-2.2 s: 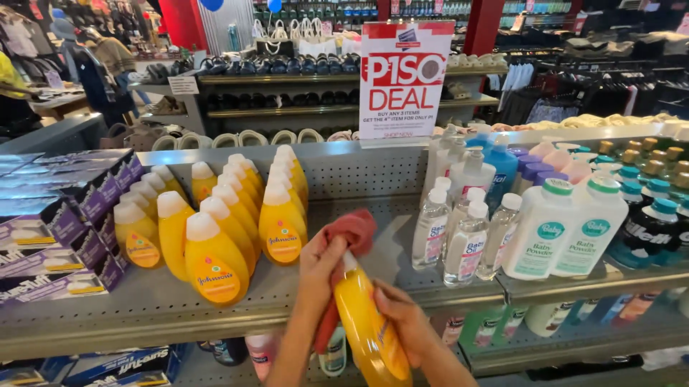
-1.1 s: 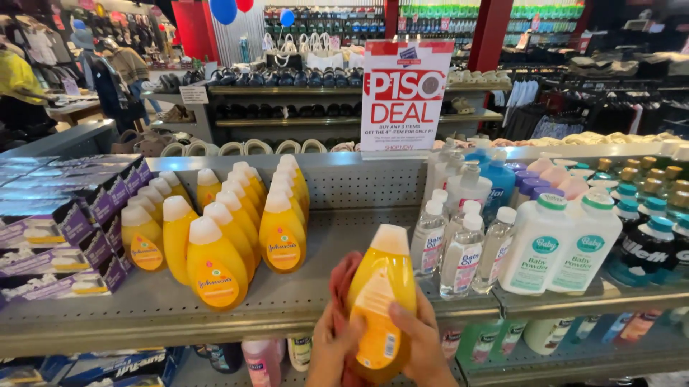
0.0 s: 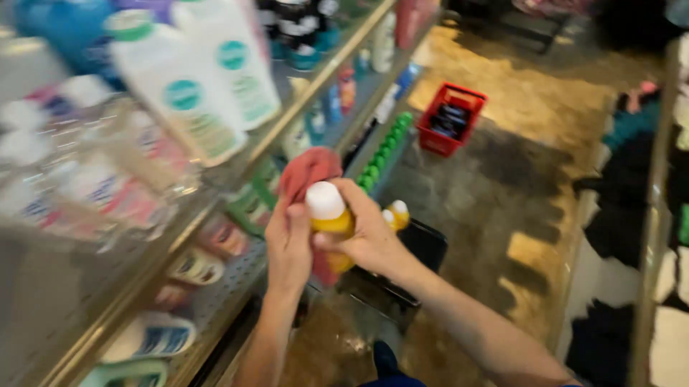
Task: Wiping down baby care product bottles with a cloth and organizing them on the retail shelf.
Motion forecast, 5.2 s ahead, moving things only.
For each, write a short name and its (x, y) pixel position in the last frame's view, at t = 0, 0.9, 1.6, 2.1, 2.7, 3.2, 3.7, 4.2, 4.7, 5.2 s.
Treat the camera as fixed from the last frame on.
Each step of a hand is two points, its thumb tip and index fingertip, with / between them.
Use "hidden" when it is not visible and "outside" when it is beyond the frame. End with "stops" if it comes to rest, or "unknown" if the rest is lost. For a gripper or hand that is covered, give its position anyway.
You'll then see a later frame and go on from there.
red cloth: (309, 177) (435, 219) (428, 223) (326, 205) outside outside outside outside outside outside
yellow baby shampoo bottle: (332, 224) (438, 234) hidden hidden hidden hidden hidden hidden hidden hidden
left hand: (297, 205)/(304, 186) (434, 231)/(426, 230) (429, 225)/(418, 216) (332, 224)/(328, 198) outside outside outside outside outside outside
right hand: (311, 242)/(317, 187) (437, 242)/(442, 221) (438, 254)/(444, 220) (345, 246)/(340, 203) outside outside outside outside outside outside

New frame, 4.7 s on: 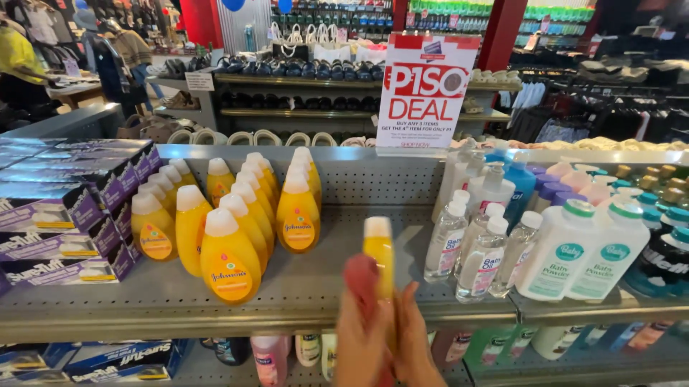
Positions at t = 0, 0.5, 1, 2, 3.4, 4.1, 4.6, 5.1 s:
red cloth: (363, 285) (359, 312) (354, 325) outside outside outside (328, 307) (307, 281)
yellow baby shampoo bottle: (380, 274) (390, 287) (399, 325) outside hidden hidden hidden hidden
yellow baby shampoo bottle: (298, 215) (298, 215) (298, 215) (298, 215) (298, 215) (298, 215) (298, 215) (313, 237)
left hand: (383, 308)/(372, 281) (376, 337)/(369, 300) (376, 350)/(369, 307) outside outside outside (333, 283)/(316, 257) (306, 257)/(288, 234)
right hand: (415, 287)/(370, 282) (416, 301)/(387, 282) (407, 315)/(412, 288) outside outside outside (340, 273)/(351, 232) (318, 262)/(324, 234)

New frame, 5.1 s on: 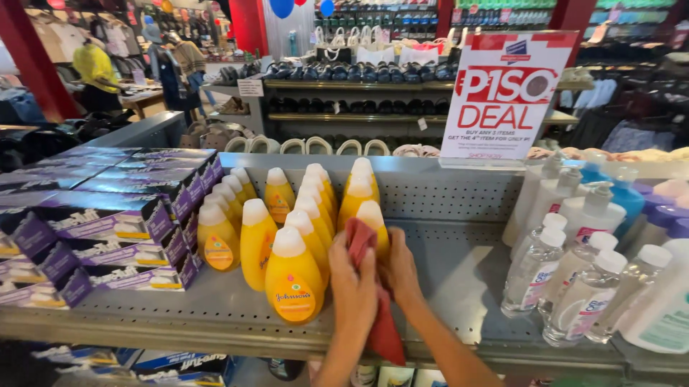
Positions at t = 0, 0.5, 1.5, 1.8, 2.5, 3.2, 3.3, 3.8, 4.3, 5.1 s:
red cloth: (371, 279) (398, 309) (414, 284) (412, 327) (414, 306) outside outside outside outside outside
yellow baby shampoo bottle: (372, 236) (412, 265) (426, 254) (427, 259) (440, 287) (558, 360) outside outside outside outside
left hand: (371, 256)/(352, 233) (388, 263)/(395, 251) (396, 233)/(401, 228) (387, 272)/(403, 287) (420, 243)/(418, 223) outside/(517, 358) outside/(549, 376) outside outside outside
right hand: (377, 261)/(383, 234) (426, 266)/(423, 241) (438, 239)/(428, 234) (465, 238)/(445, 233) (437, 278)/(418, 277) (593, 380)/(580, 347) outside/(633, 363) outside outside outside

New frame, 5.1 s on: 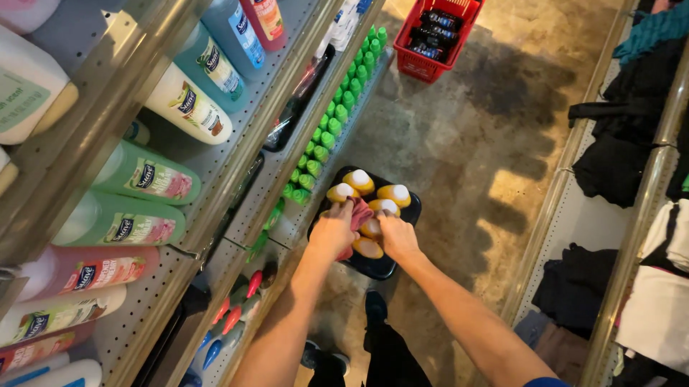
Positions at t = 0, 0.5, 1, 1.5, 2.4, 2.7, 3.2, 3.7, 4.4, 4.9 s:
red cloth: (357, 220) (360, 217) (289, 228) outside outside outside outside outside outside outside
left hand: (356, 238)/(350, 205) (362, 236)/(351, 205) (300, 261)/(280, 217) outside outside outside unknown
right hand: (383, 232)/(379, 213) (381, 238)/(379, 219) (319, 254)/(307, 230) outside outside outside outside outside outside outside

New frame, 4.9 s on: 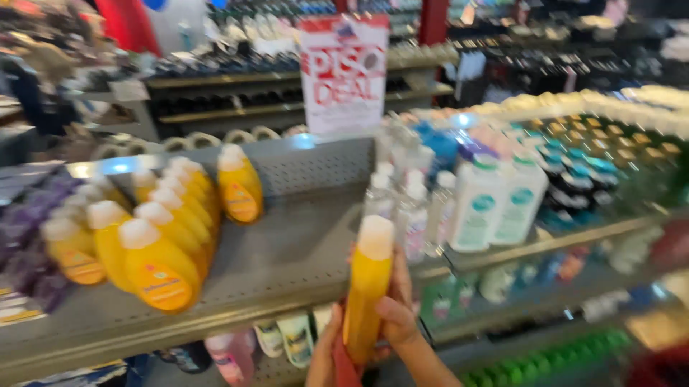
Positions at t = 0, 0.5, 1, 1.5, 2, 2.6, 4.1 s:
red cloth: (344, 363) outside outside outside outside outside (252, 263)
yellow baby shampoo bottle: (367, 290) (542, 328) outside outside outside hidden hidden
left hand: (336, 308)/(367, 296) (457, 330)/(453, 312) outside outside outside outside (244, 231)/(230, 219)
right hand: (382, 304)/(380, 235) (505, 325)/(520, 286) outside outside outside outside (258, 215)/(262, 191)

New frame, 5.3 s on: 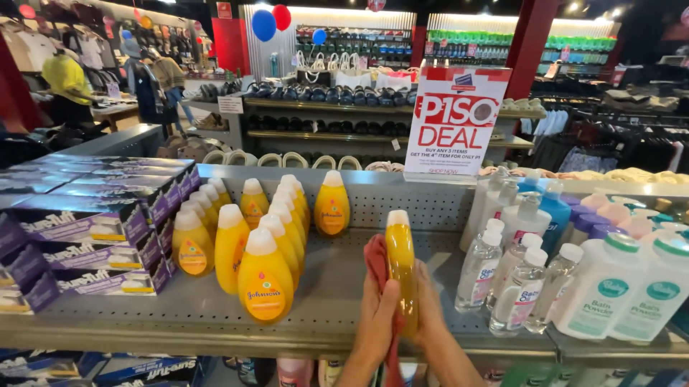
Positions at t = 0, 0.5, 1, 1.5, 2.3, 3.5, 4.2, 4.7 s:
red cloth: (379, 279) (385, 336) (391, 332) (375, 322) hidden outside outside outside
yellow baby shampoo bottle: (402, 274) (414, 341) (428, 332) (430, 370) outside outside outside hidden
left hand: (392, 279)/(381, 246) (394, 284)/(391, 276) (409, 350)/(401, 313) (388, 357)/(396, 355) unknown
right hand: (414, 269)/(402, 261) (429, 321)/(406, 327) (452, 310)/(441, 314) (435, 386)/(429, 325) outside outside outside outside

